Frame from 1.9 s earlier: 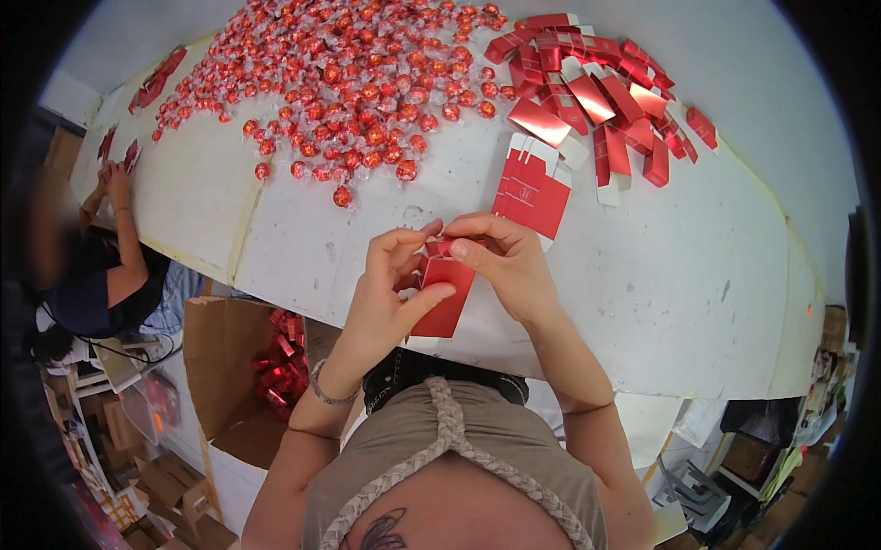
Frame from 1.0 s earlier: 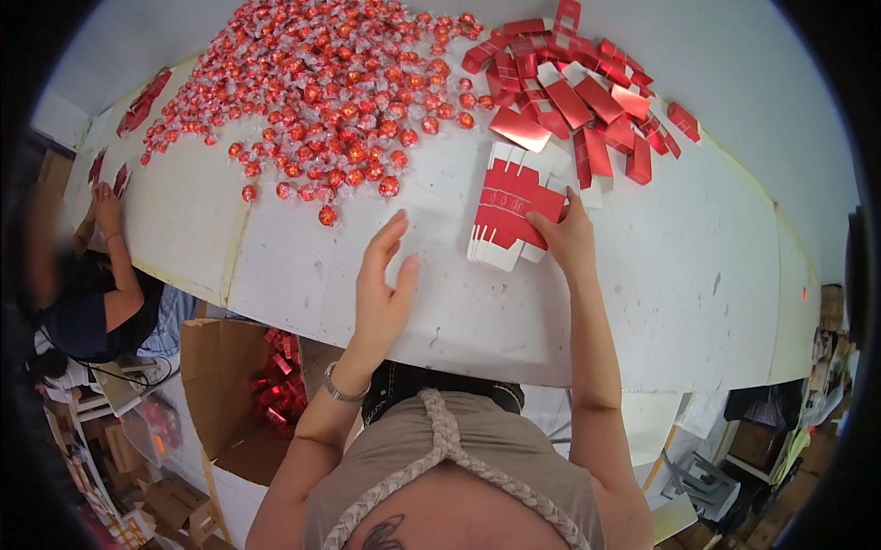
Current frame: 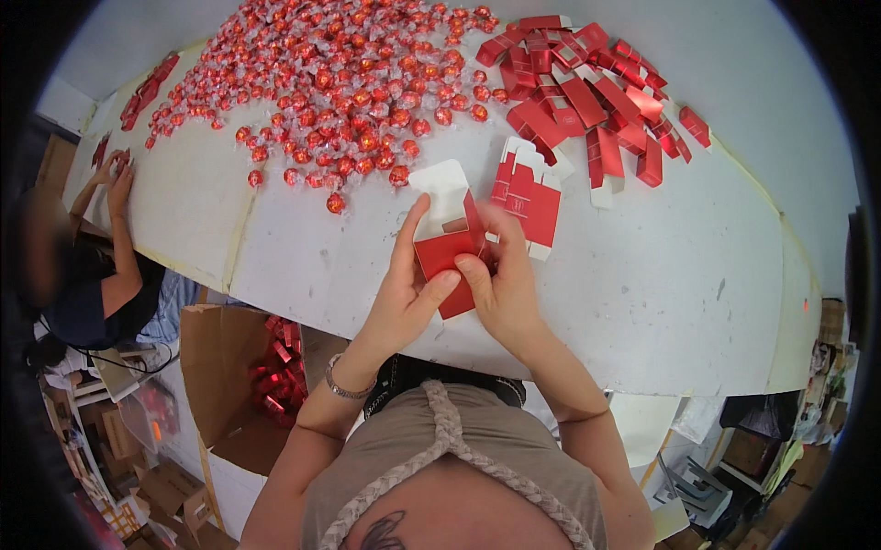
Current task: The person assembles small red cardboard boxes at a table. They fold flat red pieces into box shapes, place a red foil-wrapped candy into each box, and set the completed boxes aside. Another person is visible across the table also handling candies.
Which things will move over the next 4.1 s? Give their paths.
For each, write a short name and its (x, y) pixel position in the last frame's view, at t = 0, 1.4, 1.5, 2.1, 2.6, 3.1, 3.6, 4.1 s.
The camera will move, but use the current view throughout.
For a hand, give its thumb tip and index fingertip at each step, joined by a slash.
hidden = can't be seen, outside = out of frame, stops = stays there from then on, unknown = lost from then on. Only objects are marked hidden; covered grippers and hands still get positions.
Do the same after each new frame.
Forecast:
small red cardboard box: (449, 254) (555, 96) (594, 74) (594, 74) (594, 74) (594, 74) (594, 74) hidden
small red cardboard box: (529, 205) (529, 205) (529, 209) (454, 255) (460, 261) (447, 290) (446, 297) (575, 105)
left hand: (451, 267)/(419, 198) (373, 236)/(352, 189) (377, 231)/(350, 189) (431, 225)/(420, 190) (455, 282)/(433, 217) (455, 290)/(442, 248) (455, 301)/(432, 246) (375, 236)/(350, 198)
right hand: (457, 251)/(484, 200) (554, 173)/(594, 147) (541, 206)/(592, 176) (454, 299)/(462, 236) (451, 254)/(474, 213) (462, 244)/(465, 235) (459, 256)/(450, 243) (535, 191)/(588, 161)

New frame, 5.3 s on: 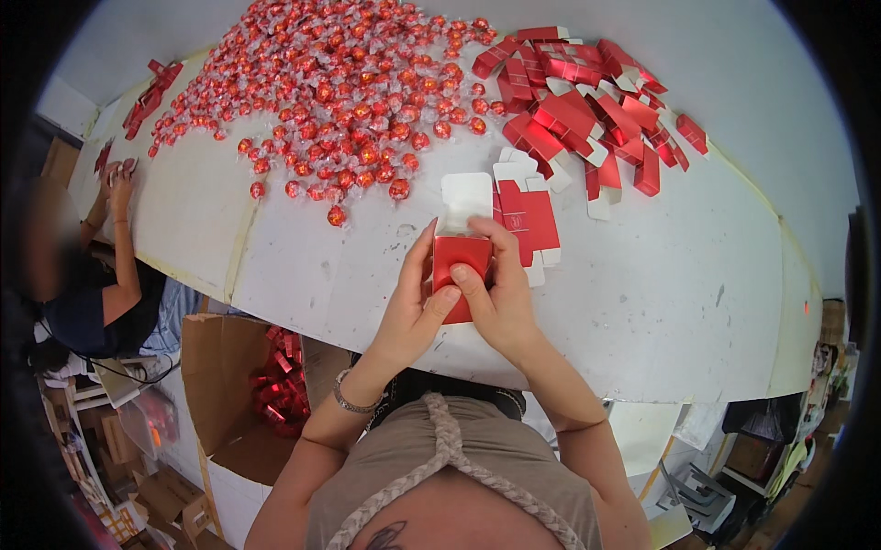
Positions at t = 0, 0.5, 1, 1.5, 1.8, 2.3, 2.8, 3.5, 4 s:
small red cardboard box: (460, 271) (447, 294) (446, 303) (591, 83) stops
small red cardboard box: (527, 220) (527, 220) (527, 220) (529, 226) (546, 214) (457, 274) (458, 281) (438, 306) (480, 236)
left hand: (451, 283)/(430, 221) (448, 304)/(432, 251) (444, 314)/(436, 261) (402, 258)/(377, 215) (452, 255)/(445, 214) (434, 232)/(428, 200) (463, 291)/(444, 233) (451, 306)/(421, 249) (411, 275)/(393, 232)
right hand: (451, 270)/(471, 227) (461, 265)/(459, 246) (463, 289)/(455, 271) (535, 231)/(559, 208) (551, 225)/(558, 228) (449, 310)/(464, 239) (455, 266)/(468, 236) (451, 266)/(451, 249) (510, 231)/(510, 195)

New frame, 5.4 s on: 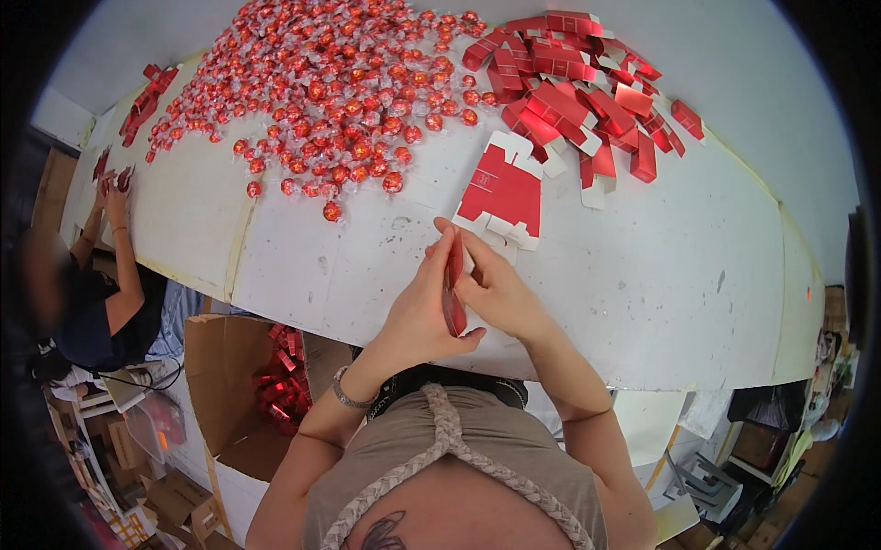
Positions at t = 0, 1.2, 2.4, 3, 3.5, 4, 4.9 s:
small red cardboard box: (453, 282) (459, 294) (447, 311) (447, 312) (607, 80) stops
small red cardboard box: (501, 190) (501, 190) (501, 190) (501, 190) (500, 191) (504, 209) (449, 264)
left hand: (476, 329)/(445, 228) (467, 305)/(419, 227) (466, 329)/(434, 254) (460, 320)/(441, 265) (446, 255)/(432, 220) (460, 230)/(439, 198) (448, 269)/(434, 221)
right hand: (457, 279)/(439, 222) (456, 290)/(443, 258) (451, 261)/(448, 256) (460, 290)/(447, 257) (516, 201)/(545, 185) (523, 217)/(520, 204) (439, 262)/(456, 223)

